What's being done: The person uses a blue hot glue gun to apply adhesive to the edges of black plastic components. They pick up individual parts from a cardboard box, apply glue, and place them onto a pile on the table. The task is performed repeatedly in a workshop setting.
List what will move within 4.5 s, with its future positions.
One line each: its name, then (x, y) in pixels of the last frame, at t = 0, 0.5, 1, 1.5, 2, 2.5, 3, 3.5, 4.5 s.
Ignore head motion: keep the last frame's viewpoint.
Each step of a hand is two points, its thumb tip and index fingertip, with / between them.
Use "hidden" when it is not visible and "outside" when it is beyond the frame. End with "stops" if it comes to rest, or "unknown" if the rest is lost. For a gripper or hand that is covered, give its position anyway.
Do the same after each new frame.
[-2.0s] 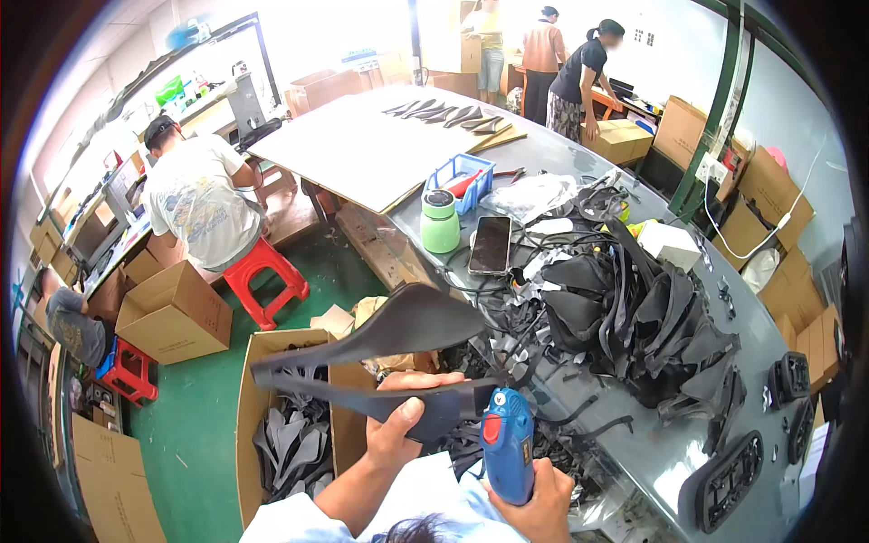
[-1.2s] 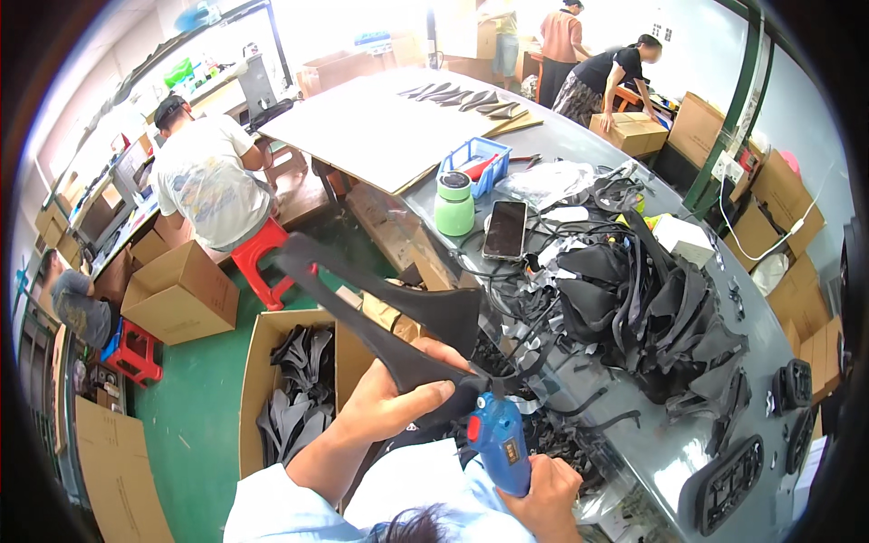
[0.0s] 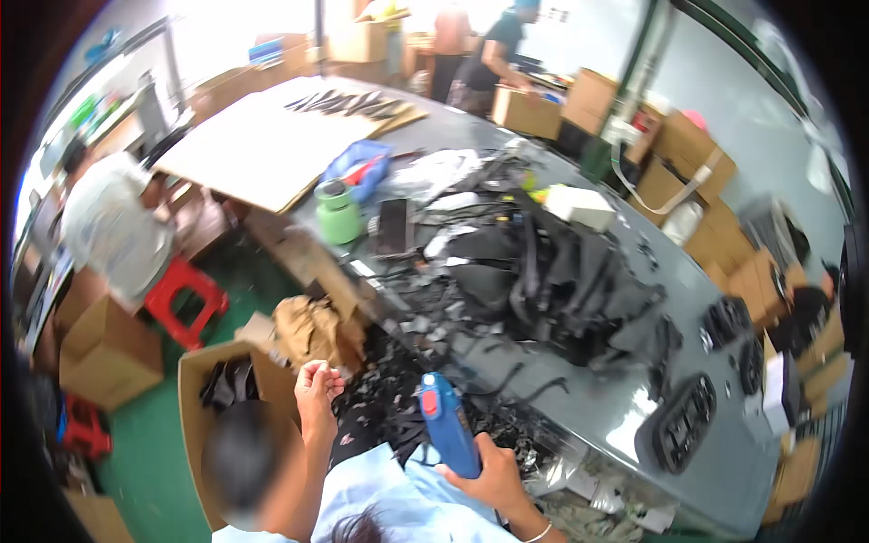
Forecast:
blue electric hand tool with red button: (449, 426) (520, 444) (544, 449) (543, 377) (544, 374) (546, 378) (428, 435) (432, 434) (528, 359)
black two-winged padded piece: (630, 305) (630, 305) (645, 305) (463, 356) (462, 391) (428, 406) (381, 355) (403, 368) (400, 418)
left hand: (324, 364)/(326, 364) (608, 318)/(606, 310) (629, 302)/(621, 297) (486, 407)/(489, 394) (461, 469)/(459, 466) (397, 386)/(397, 374) (368, 391)/(359, 361) (389, 409)/(384, 377) (424, 414)/(461, 392)
right hand: (439, 470)/(474, 456) (490, 470)/(517, 468) (507, 467)/(523, 460) (492, 411)/(527, 408) (503, 415)/(524, 400) (503, 433)/(525, 410) (425, 479)/(456, 461) (430, 478)/(461, 461) (475, 430)/(492, 404)

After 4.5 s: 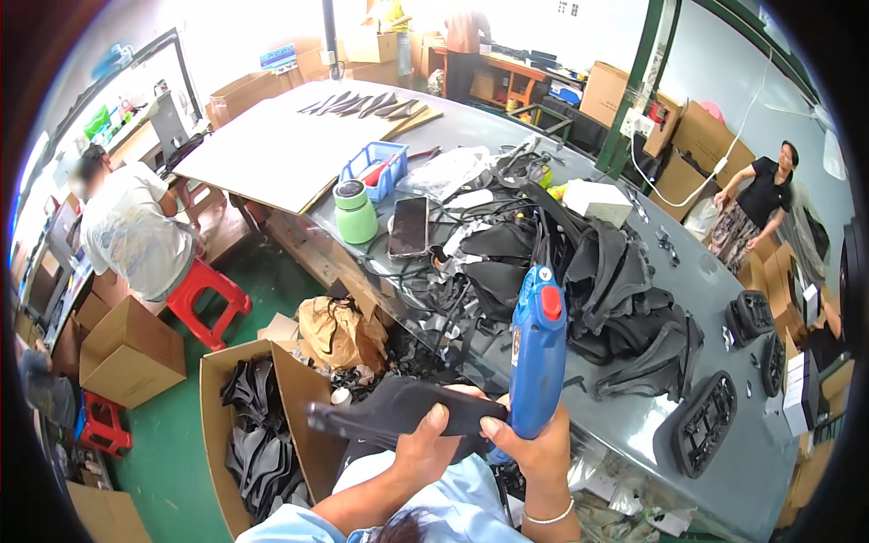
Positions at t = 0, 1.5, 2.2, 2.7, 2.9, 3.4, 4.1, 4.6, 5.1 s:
blue electric hand tool with red button: (538, 353) (457, 435) (452, 439) (450, 436) (449, 440) (446, 447) (436, 438) (456, 438) (458, 440)
black two-winged padded piece: (407, 414) (298, 388) (301, 409) (276, 353) (323, 337) (358, 382) (358, 405) (321, 431) (298, 433)
left hand: (429, 410)/(470, 388) (372, 373)/(386, 353) (384, 384)/(385, 350) (397, 393)/(403, 366) (395, 399)/(410, 369) (426, 405)/(435, 381) (382, 379)/(405, 338) (376, 385)/(370, 347) (401, 403)/(407, 372)
right hand: (483, 426)/(502, 400) (467, 469)/(489, 459) (453, 480)/(482, 467) (464, 473)/(490, 465) (463, 477)/(490, 468) (443, 508)/(470, 472) (434, 496)/(458, 465) (458, 488)/(485, 466) (462, 489)/(488, 469)

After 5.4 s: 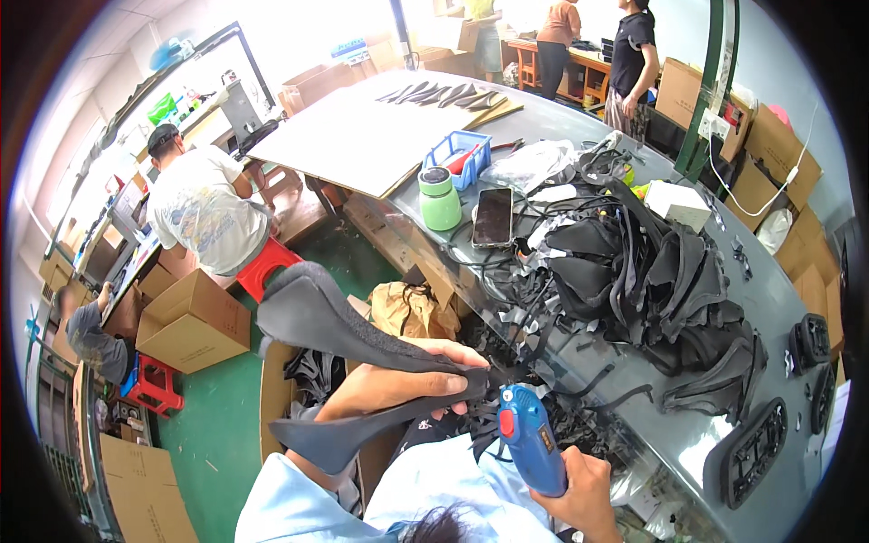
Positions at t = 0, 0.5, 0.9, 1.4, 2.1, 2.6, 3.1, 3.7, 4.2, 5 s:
blue electric hand tool with red button: (531, 440) (513, 448) (502, 446) (514, 433) (516, 433) (518, 430) (519, 440) (629, 361) (531, 424) (514, 430)
black two-winged padded piece: (360, 369) (354, 344) (381, 356) (408, 361) (422, 389) (429, 386) (421, 444) (490, 430) (410, 337) (414, 336)
left hand: (463, 386)/(479, 368) (464, 403)/(477, 378) (489, 404)/(508, 382) (418, 325)/(414, 289) (451, 374)/(437, 339) (471, 371)/(475, 342) (483, 415)/(504, 379) (504, 453)/(533, 406) (435, 361)/(433, 342) (431, 373)/(424, 352)
right hand: (530, 490)/(560, 471) (526, 487)/(554, 476) (510, 489)/(539, 476) (511, 484)/(539, 464) (501, 487)/(534, 467) (520, 473)/(547, 460) (518, 484)/(551, 461) (569, 409)/(585, 399) (530, 465)/(554, 452) (516, 471)/(539, 457)

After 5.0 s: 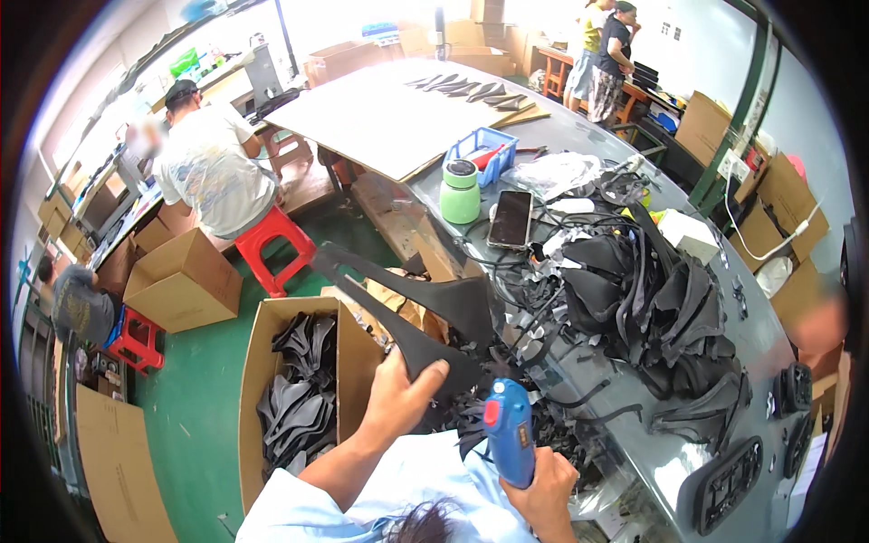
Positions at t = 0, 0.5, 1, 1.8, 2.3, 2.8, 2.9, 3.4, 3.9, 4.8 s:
blue electric hand tool with red button: (509, 433) (531, 429) (542, 440) (674, 459) (654, 407) (569, 387) (558, 377) (554, 375) (551, 390) (631, 391)
black two-winged padded piece: (428, 326) (283, 412) hidden hidden hidden hidden hidden hidden hidden hidden
black two-winged padded piece: (699, 414) (699, 414) (699, 414) (648, 396) (590, 398) (507, 441) (498, 452) (504, 428) (493, 448) (530, 424)
left hand: (439, 367)/(434, 344) (326, 394)/(330, 394) (578, 377)/(580, 368) (559, 406)/(564, 395) (506, 436)/(517, 420) (528, 459)/(542, 426) (525, 448)/(534, 416) (508, 420)/(515, 409) (515, 421)/(520, 402) (483, 384)/(503, 386)
right hand: (506, 474)/(531, 462) (522, 470)/(544, 453) (516, 481)/(551, 466) (642, 453)/(650, 454) (611, 430)/(630, 417) (539, 434)/(569, 416) (533, 428)/(568, 411) (524, 429)/(559, 410) (531, 443)/(564, 423) (583, 437)/(599, 420)

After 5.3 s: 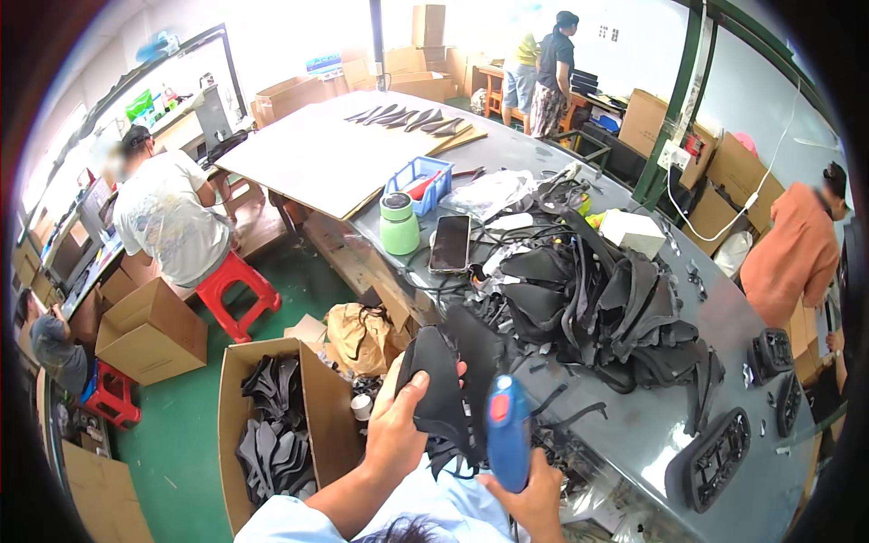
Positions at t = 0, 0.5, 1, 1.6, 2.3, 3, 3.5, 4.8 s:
blue electric hand tool with red button: (509, 433) (474, 448) (477, 445) (583, 375) (501, 448) (488, 457) (481, 458) (487, 466)
black two-winged padded piece: (451, 383) (449, 368) (468, 375) (485, 442) (352, 379) (347, 394) (341, 413) (412, 411)
left hand: (420, 374)/(431, 346) (422, 404)/(413, 357) (439, 421)/(435, 373) (444, 421)/(455, 407) (364, 368)/(394, 347) (397, 393)/(405, 361) (429, 406)/(426, 374) (475, 429)/(481, 406)
right hand: (479, 477)/(519, 467) (451, 490)/(494, 483) (455, 490)/(498, 480) (534, 429)/(553, 413) (487, 491)/(520, 476) (485, 500)/(516, 484) (475, 506)/(506, 485) (475, 517)/(503, 493)

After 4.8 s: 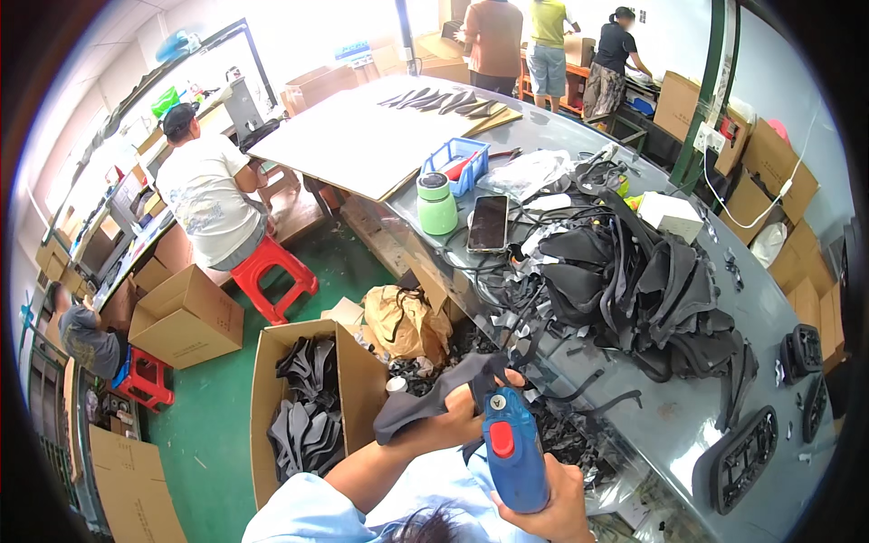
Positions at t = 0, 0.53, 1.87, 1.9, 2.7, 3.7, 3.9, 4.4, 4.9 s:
blue electric hand tool with red button: (515, 449) (505, 432) (524, 441) (521, 442) (494, 449) (505, 433) (504, 431) (504, 431) (534, 416)
black two-winged padded piece: (441, 391) (444, 385) (342, 372) (341, 374) (359, 368) (419, 388) (422, 394) (424, 391) (434, 438)
left hand: (505, 411)/(512, 387) (468, 404)/(510, 369) (444, 388)/(461, 367) (444, 389)/(461, 369) (469, 411)/(494, 386) (450, 365)/(437, 333) (457, 373)/(443, 340) (464, 382)/(476, 353) (477, 436)/(504, 392)
right hand: (499, 502)/(530, 478) (487, 490)/(515, 458) (523, 482)/(552, 471) (523, 483)/(552, 472) (503, 488)/(533, 478) (483, 481)/(524, 470) (482, 480)/(522, 468) (502, 472)/(530, 458) (508, 463)/(543, 444)

